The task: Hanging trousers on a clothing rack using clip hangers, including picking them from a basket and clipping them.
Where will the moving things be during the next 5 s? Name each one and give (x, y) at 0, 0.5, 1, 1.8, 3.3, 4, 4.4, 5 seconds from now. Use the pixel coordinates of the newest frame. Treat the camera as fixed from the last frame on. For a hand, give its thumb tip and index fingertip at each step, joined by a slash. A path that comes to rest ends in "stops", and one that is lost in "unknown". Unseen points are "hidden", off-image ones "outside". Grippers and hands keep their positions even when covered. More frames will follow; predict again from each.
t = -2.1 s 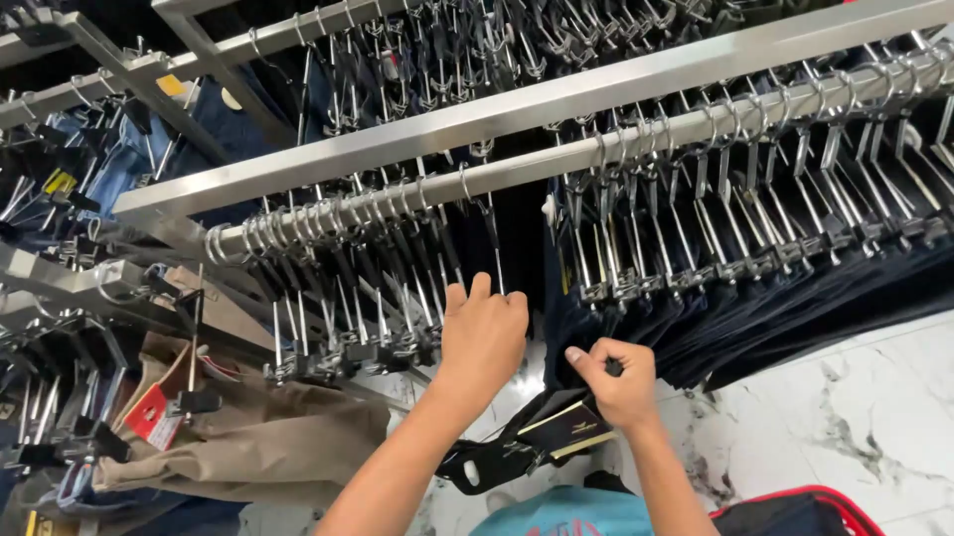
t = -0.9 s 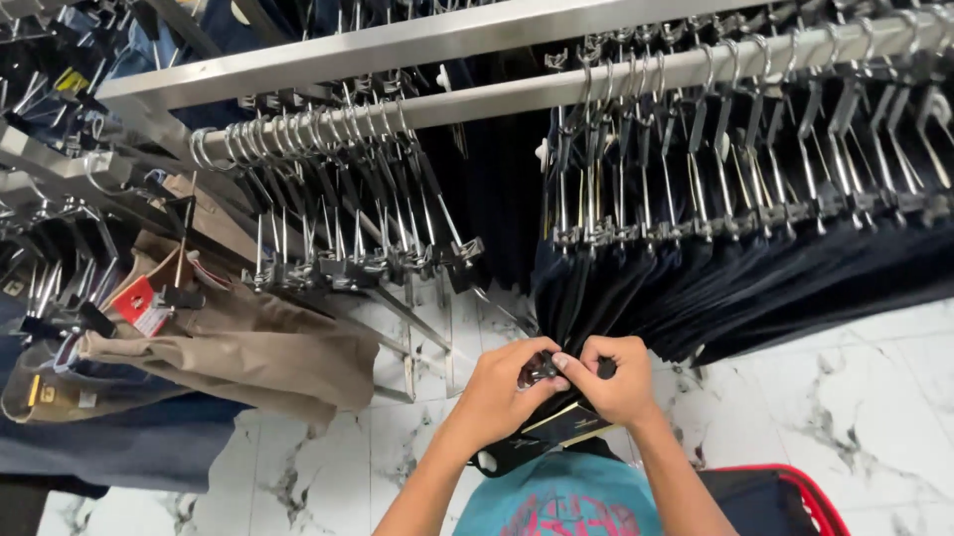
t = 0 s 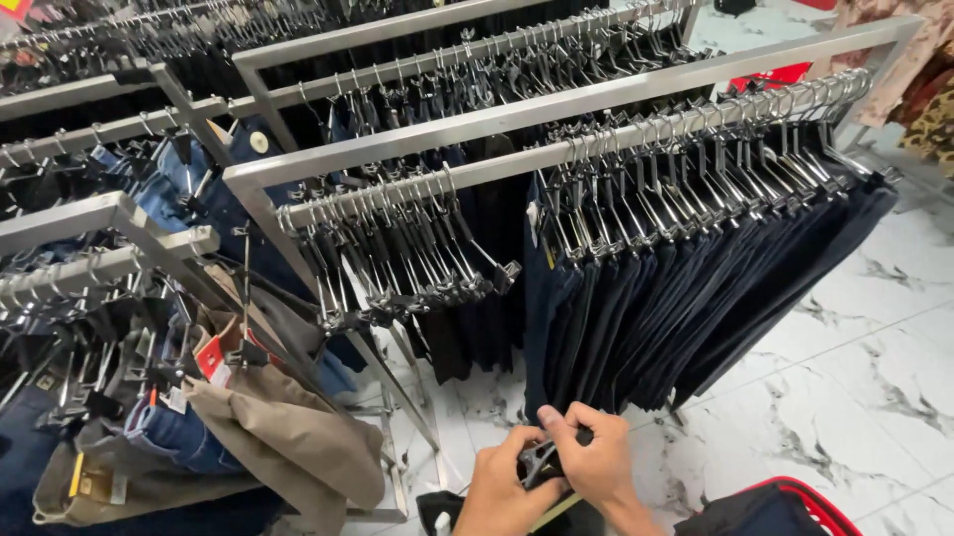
black trousers with tags: (563, 518) (539, 505) (595, 483) (644, 416) (642, 431) (656, 425) (666, 446) (625, 484)
metal clip hanger: (529, 469) (514, 466) (555, 453) (594, 378) (589, 396) (592, 394) (593, 402) (577, 419)
left hand: (560, 485)/(552, 448) (559, 481)/(540, 438) (589, 401)/(560, 373) (636, 374)/(611, 334) (628, 392)/(610, 348) (627, 382)/(635, 359) (647, 398)/(640, 368) (614, 423)/(582, 374)
right hand: (549, 416)/(573, 450) (590, 446)/(579, 434) (626, 450)/(617, 434) (643, 383)/(642, 374) (638, 398)/(638, 385) (644, 396)/(644, 381) (651, 409)/(642, 376) (615, 426)/(609, 392)

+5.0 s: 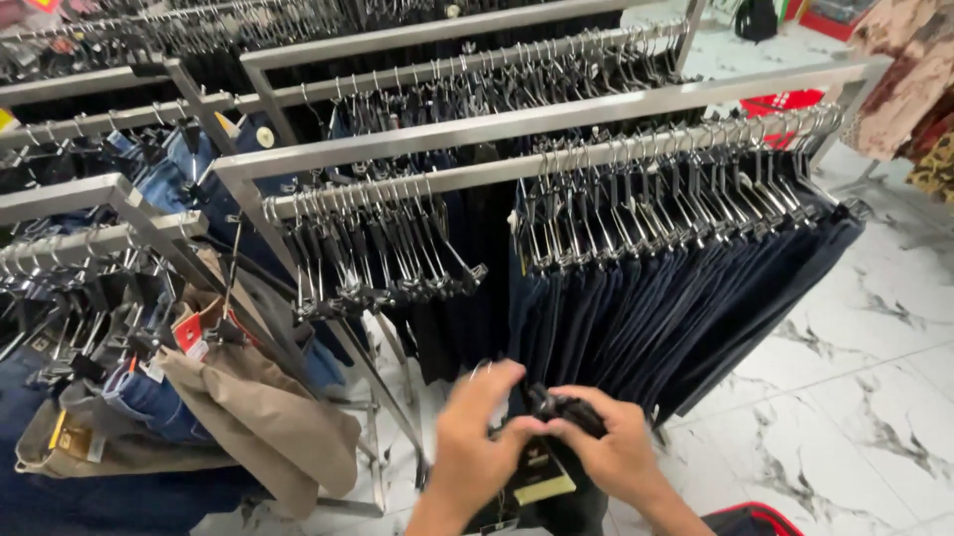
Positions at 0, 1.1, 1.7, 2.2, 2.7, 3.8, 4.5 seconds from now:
black trousers with tags: (552, 484) (554, 424) (605, 409) (580, 421) (543, 435) (526, 440) (535, 448)
metal clip hanger: (514, 417) (570, 344) (635, 344) (647, 375) (622, 380) (598, 390) (596, 393)
left hand: (545, 421)/(519, 372) (446, 382)/(447, 359) (522, 353)/(522, 320) (562, 369)/(562, 321) (517, 370)/(514, 367) (511, 392)/(506, 384) (508, 396)/(503, 381)
right hand: (555, 429)/(553, 396) (727, 361)/(709, 346) (762, 379)/(747, 364) (580, 367)/(568, 328) (545, 374)/(531, 327) (538, 400)/(526, 370) (524, 404)/(515, 388)

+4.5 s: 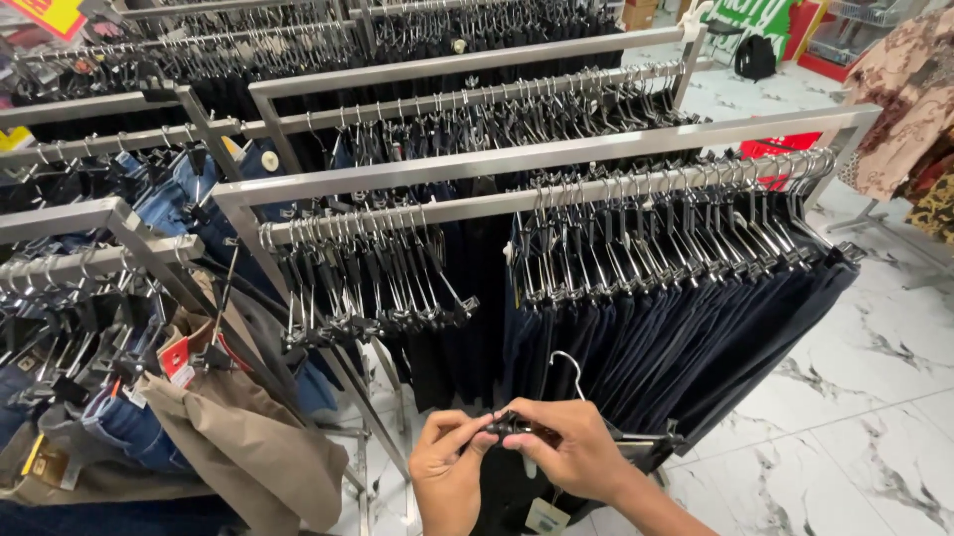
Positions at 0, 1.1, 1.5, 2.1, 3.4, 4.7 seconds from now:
black trousers with tags: (522, 488) (516, 485) (488, 506) outside outside (549, 459)
metal clip hanger: (584, 432) (558, 429) (540, 451) (478, 512) (484, 499) (487, 413)
left hand: (496, 432)/(492, 417) (470, 463)/(473, 433) (432, 466)/(431, 438) (383, 481)/(397, 457) (360, 465)/(364, 442) (466, 387)/(474, 412)
right hand: (510, 442)/(500, 426) (569, 408)/(584, 377) (529, 467)/(557, 463) (465, 530)/(464, 514) (496, 521)/(467, 501) (578, 467)/(572, 410)

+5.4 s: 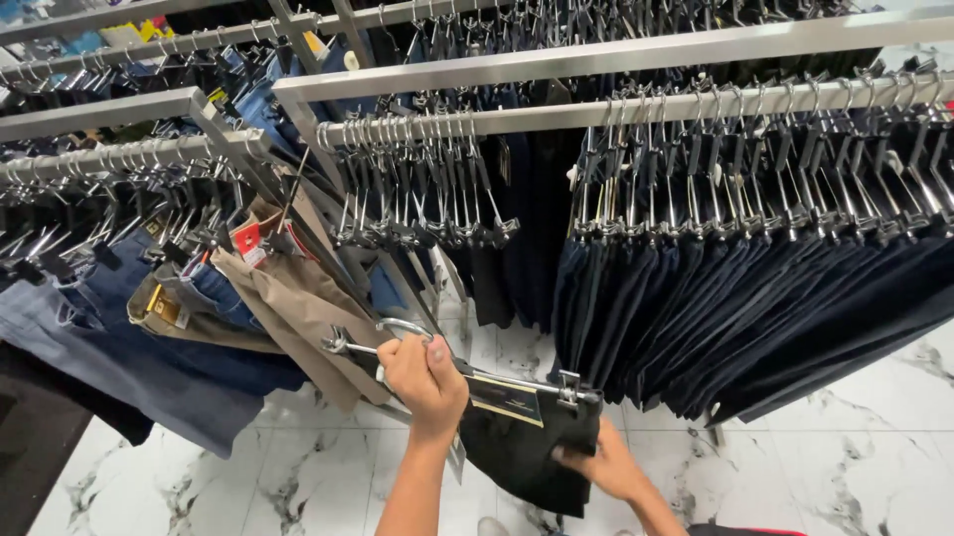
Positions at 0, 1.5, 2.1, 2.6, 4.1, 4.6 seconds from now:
black trousers with tags: (514, 439) (510, 452) (489, 474) (486, 455) (511, 448) (504, 454)
metal clip hanger: (455, 369) (436, 381) (423, 398) (418, 422) (447, 398) (462, 385)
left hand: (432, 340)/(442, 362) (417, 352)/(434, 364) (387, 375)/(408, 383) (374, 416)/(405, 414) (415, 382)/(441, 392) (462, 354)/(472, 375)
right hand: (560, 456)/(560, 433) (540, 532)/(532, 470) (517, 516)/(516, 499) (547, 469)/(553, 427) (573, 446)/(566, 405) (569, 458)/(571, 471)

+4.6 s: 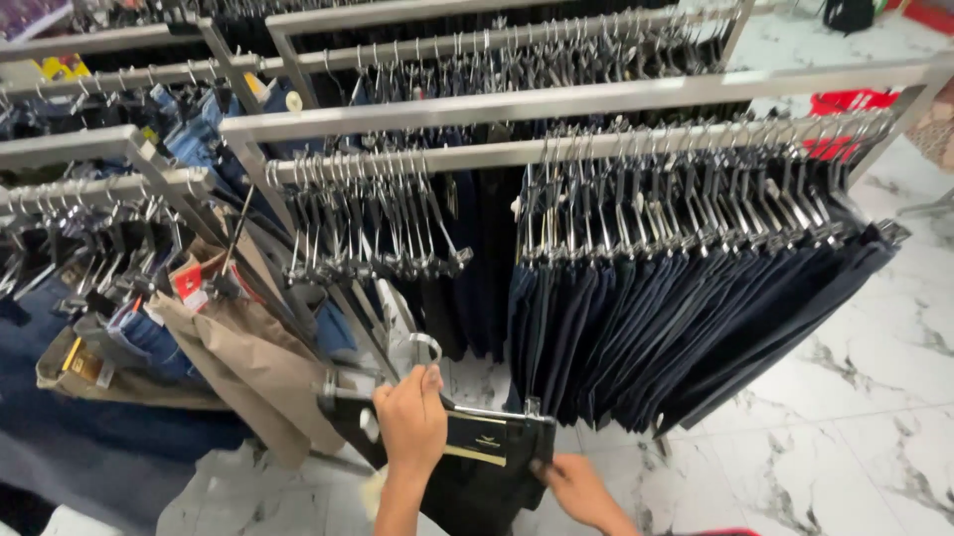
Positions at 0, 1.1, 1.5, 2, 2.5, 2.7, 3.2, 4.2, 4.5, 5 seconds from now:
black trousers with tags: (477, 469) (517, 461) (525, 448) (536, 463) (539, 465) (534, 456) (515, 453) (531, 428) (530, 434) (513, 465)
metal clip hanger: (432, 402) (549, 403) (566, 401) (562, 407) (577, 410) (595, 398) (583, 391) (584, 378) (576, 381) (571, 407)
left hand: (430, 371)/(441, 391) (470, 463)/(473, 451) (464, 463)/(449, 438) (468, 472)/(452, 442) (496, 502)/(489, 482) (499, 526)/(486, 496) (462, 458)/(457, 459) (502, 486)/(507, 457) (513, 516)/(512, 473) (439, 454)/(444, 445)
right hand: (539, 466)/(542, 480) (549, 400)/(551, 407) (569, 401)/(567, 407) (563, 406)/(564, 416) (578, 407)/(575, 409) (593, 394)/(593, 408) (590, 391)/(585, 388) (589, 379)/(589, 383) (579, 380)/(582, 385) (574, 411)/(579, 411)

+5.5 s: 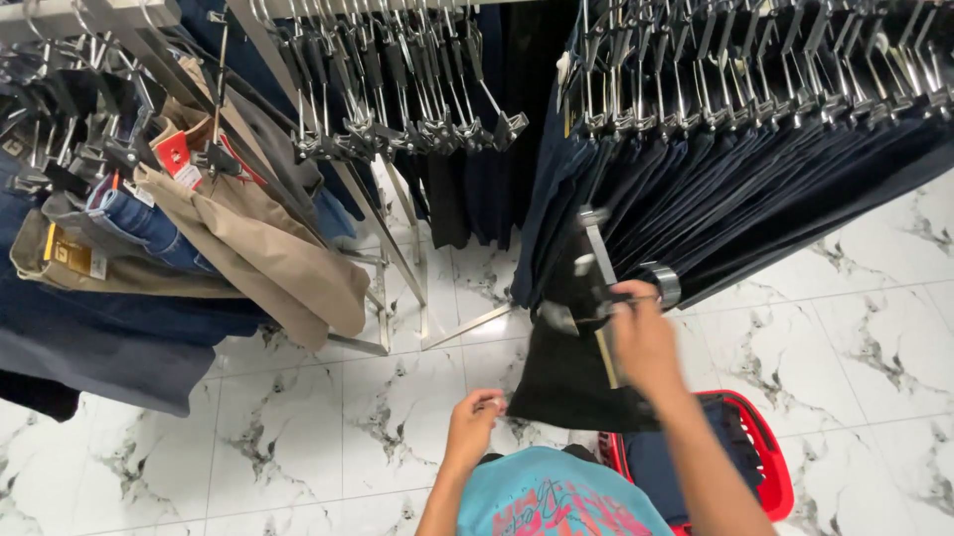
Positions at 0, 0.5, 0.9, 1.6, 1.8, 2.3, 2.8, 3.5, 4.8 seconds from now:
black trousers with tags: (578, 357) (606, 327) (512, 360) (514, 371) (532, 357) (561, 339) (565, 365) (504, 364) (501, 332)
metal clip hanger: (614, 295) (672, 293) (535, 332) (526, 344) (585, 323) (619, 310) (554, 315) (528, 315) (517, 301)
left hand: (495, 405)/(503, 396) (471, 410)/(474, 417) (469, 403)/(472, 406) (471, 410)/(479, 406) (474, 407)/(481, 402) (492, 401)/(498, 397) (573, 323)/(556, 310) (523, 311)/(526, 290) (519, 297)/(530, 276)
right hand: (621, 312)/(618, 289) (675, 302)/(676, 282) (542, 347)/(541, 327) (532, 357)/(530, 337) (588, 326)/(581, 311) (622, 313)/(615, 295) (566, 340)/(544, 304) (600, 339)/(593, 310) (546, 306)/(555, 281)

